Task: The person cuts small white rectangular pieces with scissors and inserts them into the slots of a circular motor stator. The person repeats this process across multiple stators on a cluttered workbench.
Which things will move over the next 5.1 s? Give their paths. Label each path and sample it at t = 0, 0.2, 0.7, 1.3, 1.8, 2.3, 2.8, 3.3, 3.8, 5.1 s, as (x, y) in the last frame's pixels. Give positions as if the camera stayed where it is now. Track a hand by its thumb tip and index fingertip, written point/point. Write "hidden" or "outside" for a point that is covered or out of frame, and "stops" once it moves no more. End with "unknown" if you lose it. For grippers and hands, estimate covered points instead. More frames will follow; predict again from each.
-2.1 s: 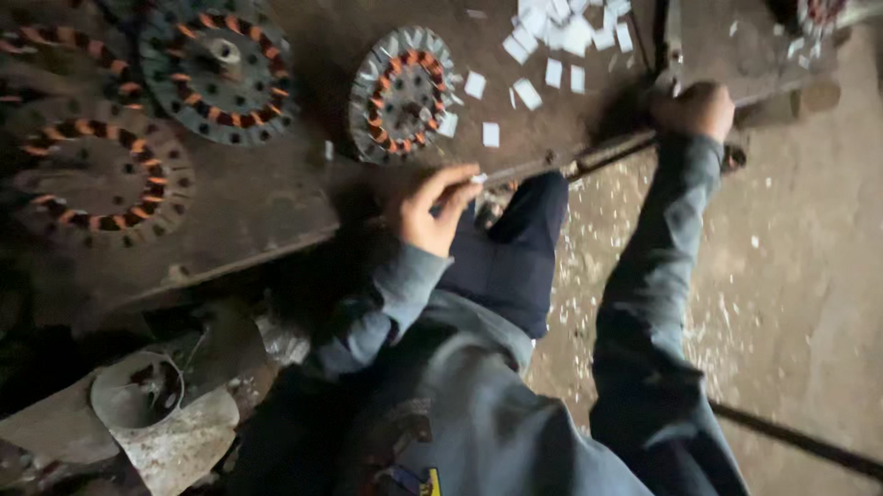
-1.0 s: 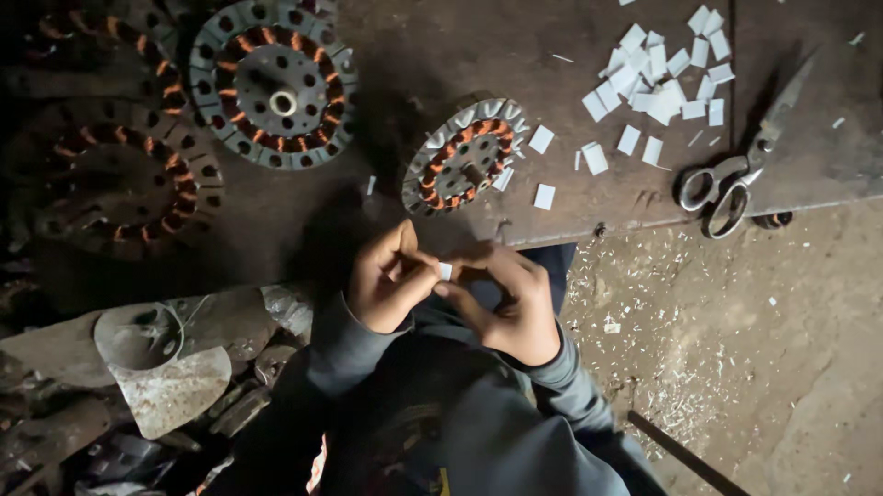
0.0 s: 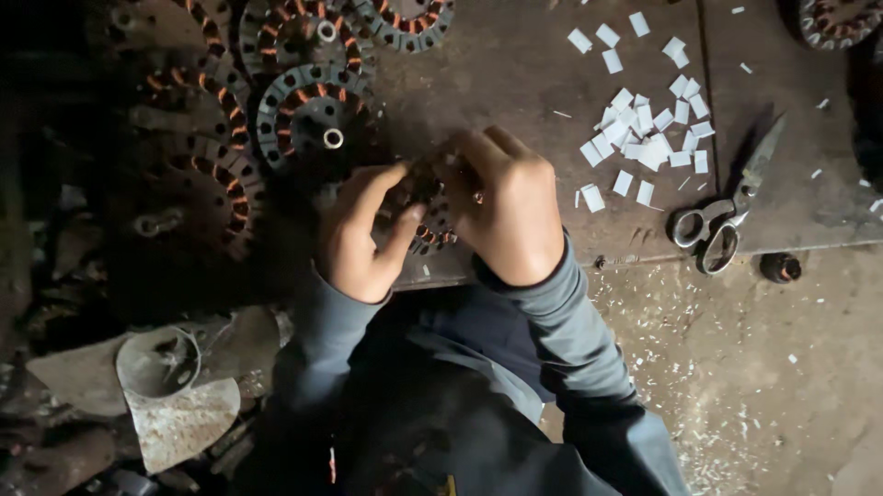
copper-wound stator with white slot liners: (441, 200) (446, 196) (460, 203) (454, 219) (459, 213) (459, 213) (459, 213) (442, 221) (445, 224) (447, 247)
small white insulation piece: (449, 191) (443, 165) hidden hidden hidden hidden hidden hidden hidden hidden
small white insulation piece: hidden hidden hidden hidden (489, 248) (483, 254) (455, 215) hidden hidden hidden
small white insulation piece: (549, 231) (549, 231) (549, 231) (549, 231) (549, 231) (549, 231) (549, 231) (549, 231) (549, 231) (515, 256)
left hand: (420, 203)/(409, 157) (421, 208)/(412, 156) (448, 176)/(432, 156) (466, 187)/(441, 158) (477, 275)/(482, 253) (484, 283)/(466, 282) (416, 248)/(413, 232) (426, 221)/(409, 199) (435, 200)/(412, 191) (501, 295)/(508, 277)
right hand: (451, 172)/(444, 127) (446, 184)/(457, 136) (489, 181)/(495, 148) (546, 190)/(556, 178) (501, 283)/(502, 251) (490, 278)/(490, 275) (464, 237)/(465, 230) (442, 200)/(440, 189) (452, 188)/(444, 160) (523, 296)/(523, 284)

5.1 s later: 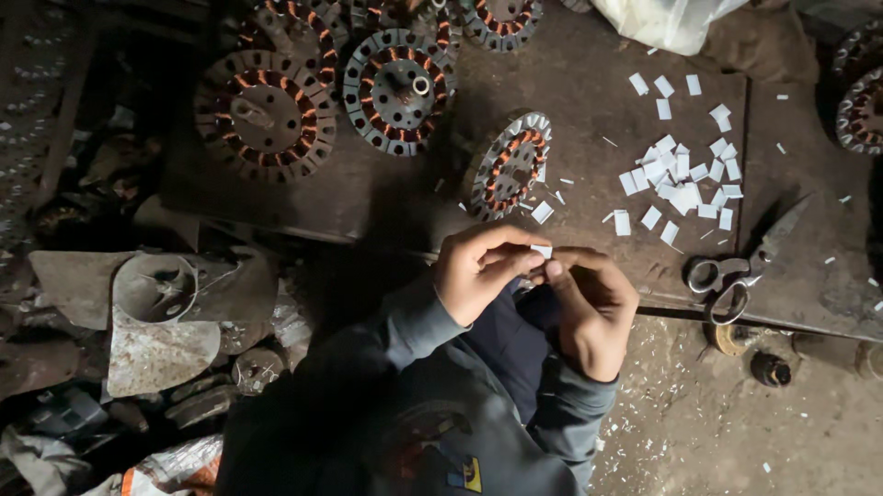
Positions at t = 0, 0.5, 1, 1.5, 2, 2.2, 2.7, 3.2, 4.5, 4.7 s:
copper-wound stator with white slot liners: (509, 167) (509, 167) (509, 167) (524, 150) (486, 165) (489, 161) (503, 165) (525, 162) stops
small white insulation piece: (541, 252) (534, 244) (542, 222) (550, 159) hidden hidden hidden hidden hidden hidden
small white insulation piece: (542, 212) (542, 212) (542, 212) (542, 212) hidden hidden hidden (531, 245) (557, 181) (552, 179)
left hand: (533, 257)/(542, 244) (524, 250)/(520, 250) (532, 199)/(528, 189) (512, 183)/(491, 134) (483, 194)/(478, 142) (486, 181)/(477, 140) (488, 153)/(478, 130) (515, 158)/(503, 113) (544, 193)/(551, 169) (539, 175)/(542, 163)
right hand: (553, 264)/(556, 251) (544, 249)/(546, 241) (553, 230)/(562, 224) (555, 166)/(565, 163) (508, 160)/(512, 138) (486, 153)/(508, 129) (515, 164)/(527, 132) (529, 281)/(543, 244) (567, 197)/(567, 184) (558, 190)/(567, 180)

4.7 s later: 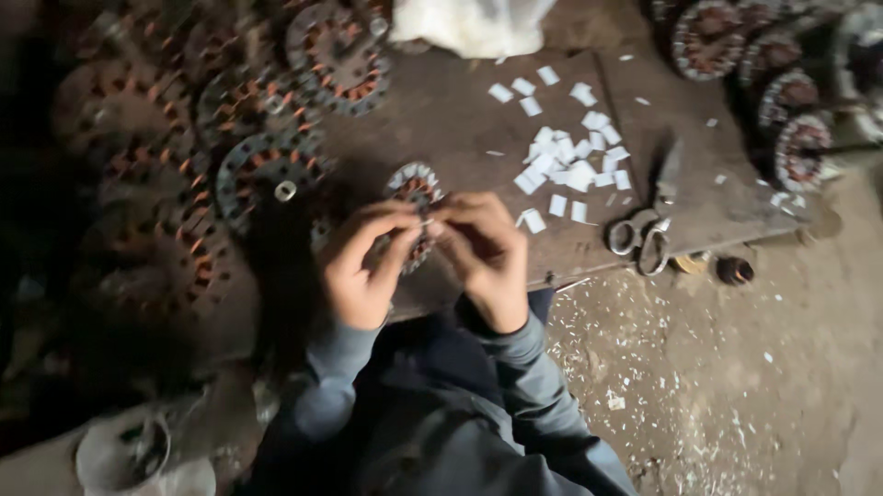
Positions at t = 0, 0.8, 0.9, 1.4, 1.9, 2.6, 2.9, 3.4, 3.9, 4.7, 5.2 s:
copper-wound stator with white slot liners: (411, 214) (411, 214) (411, 214) (378, 204) (378, 223) (401, 227) (396, 229) (399, 239) (399, 239) (401, 225) (393, 230)
small white insulation piece: (425, 220) (358, 224) (352, 233) hidden hidden hidden hidden hidden hidden hidden hidden
small white insulation piece: (430, 201) (430, 201) (430, 201) hidden hidden hidden hidden (481, 246) (448, 271) (385, 252) hidden
left hand: (410, 225)/(406, 215) (348, 235)/(332, 233) (349, 234)/(333, 234) (364, 221)/(345, 189) (369, 240)/(349, 207) (382, 214)/(360, 217) (373, 224)/(359, 215) (421, 264)/(413, 242) (445, 286)/(441, 278) (376, 282)/(355, 261) (387, 269)/(360, 241)
right hand: (434, 229)/(437, 216) (367, 236)/(367, 218) (365, 244)/(352, 212) (391, 210)/(381, 191) (378, 227)/(366, 191) (444, 237)/(434, 213) (481, 320)/(471, 270) (492, 259)/(489, 250) (461, 275)/(460, 267) (405, 266)/(393, 249) (380, 257)/(373, 229)

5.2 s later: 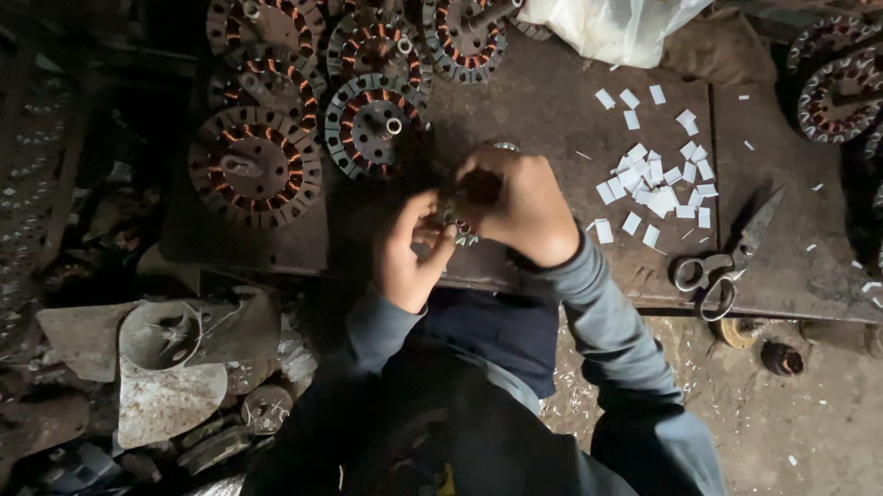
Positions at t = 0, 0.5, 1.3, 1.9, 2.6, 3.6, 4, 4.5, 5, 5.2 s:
copper-wound stator with white slot liners: (472, 196) (471, 205) (452, 215) (485, 121) stops
large metal scissors: (735, 262) (735, 262) (724, 279) (696, 325) (541, 336) (520, 347) (518, 358) (503, 368) stops
small white insulation piece: (604, 231) (604, 231) (604, 231) (605, 247) (607, 267) (593, 282) (582, 276) (574, 316) (534, 309) (533, 303)
left hand: (452, 231)/(439, 196) (454, 217)/(440, 207) (464, 196)/(462, 152) (607, 261)/(615, 242) (603, 273)/(604, 260) (591, 289)/(594, 277) (579, 282)/(578, 266) (563, 317)/(565, 305) (532, 315)/(519, 315) (531, 309)/(515, 304)
right hand: (456, 211)/(460, 183) (459, 200)/(457, 164) (678, 294)/(695, 293) (667, 346)/(684, 351) (517, 367)/(528, 339) (499, 355)/(503, 354) (517, 381)/(531, 362) (552, 354)/(557, 335) (545, 314)/(546, 311) (540, 308)/(543, 309)

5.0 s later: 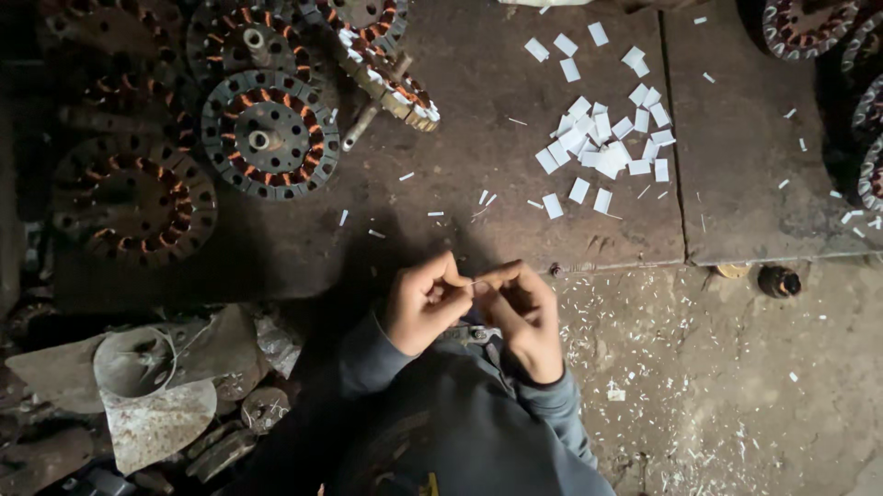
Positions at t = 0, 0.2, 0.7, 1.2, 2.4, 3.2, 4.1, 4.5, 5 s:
copper-wound stator with white slot liners: (386, 80) (386, 80) (384, 73) (390, 173) (418, 220) (374, 189) (345, 185) stops
large metal scissors: (480, 336) (480, 336) (480, 336) (480, 336) (480, 336) (471, 335) (530, 378) (540, 326) (514, 284)
small white insulation piece: (472, 285) (468, 280) (480, 276) (422, 204) (403, 228) hidden hidden hidden hidden
small white insulation piece: (552, 205) (552, 205) (552, 205) (552, 205) (552, 205) (552, 205) (547, 258) (509, 247) (514, 248)
left hand: (471, 292)/(456, 295) (469, 286)/(450, 285) (419, 139)/(387, 74) (364, 194)/(330, 154) (400, 240)/(377, 216) (382, 198)/(380, 173) (539, 289)/(545, 272) (509, 257)/(510, 249) (507, 255)/(505, 245)
right hand: (484, 289)/(483, 286) (475, 286)/(479, 286) (484, 293)/(493, 285) (442, 221)/(441, 214) (417, 230)/(427, 196) (500, 356)/(498, 327) (551, 404)/(555, 395) (520, 386)/(517, 354) (483, 318)/(494, 299)

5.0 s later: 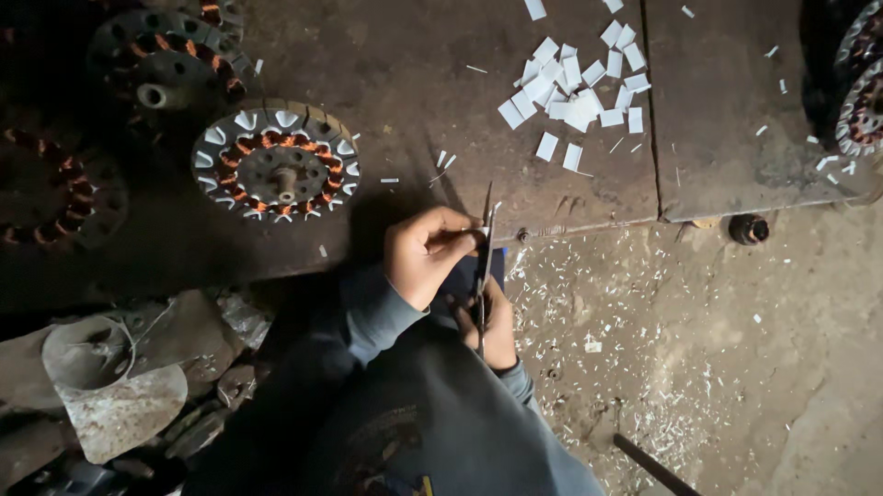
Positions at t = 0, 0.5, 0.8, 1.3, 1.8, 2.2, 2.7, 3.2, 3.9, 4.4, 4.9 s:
copper-wound stator with white slot liners: (276, 160) (276, 160) (276, 160) (276, 160) (276, 160) (276, 160) (276, 160) (282, 156) (290, 185) (289, 206) (296, 230)
large metal scissors: (483, 269) (484, 282) (483, 288) (468, 311) (414, 347) (414, 347) (414, 347) (414, 347) (414, 347) (414, 347) hidden
small white insulation piece: (481, 231) (488, 244) (485, 260) (429, 277) (454, 293) (429, 292) (296, 287) (234, 120) (225, 189) (234, 211) hidden
left hand: (472, 240)/(470, 229) (472, 248)/(481, 237) (478, 256)/(480, 248) (420, 284)/(415, 269) (447, 298)/(447, 287) (433, 293)/(428, 292) (334, 264)/(310, 266) (232, 125)/(202, 60) (225, 207)/(201, 148) (238, 219)/(213, 169) (258, 224)/(227, 187)
right hand: (453, 306)/(465, 285) (444, 307)/(466, 288) (457, 312)/(462, 281) (469, 337)/(489, 309) (468, 302)/(473, 286) (453, 288)/(452, 283) (327, 298)/(333, 280) (284, 138)/(294, 138) (264, 213)/(304, 175) (287, 219)/(298, 185) (299, 231)/(309, 202)

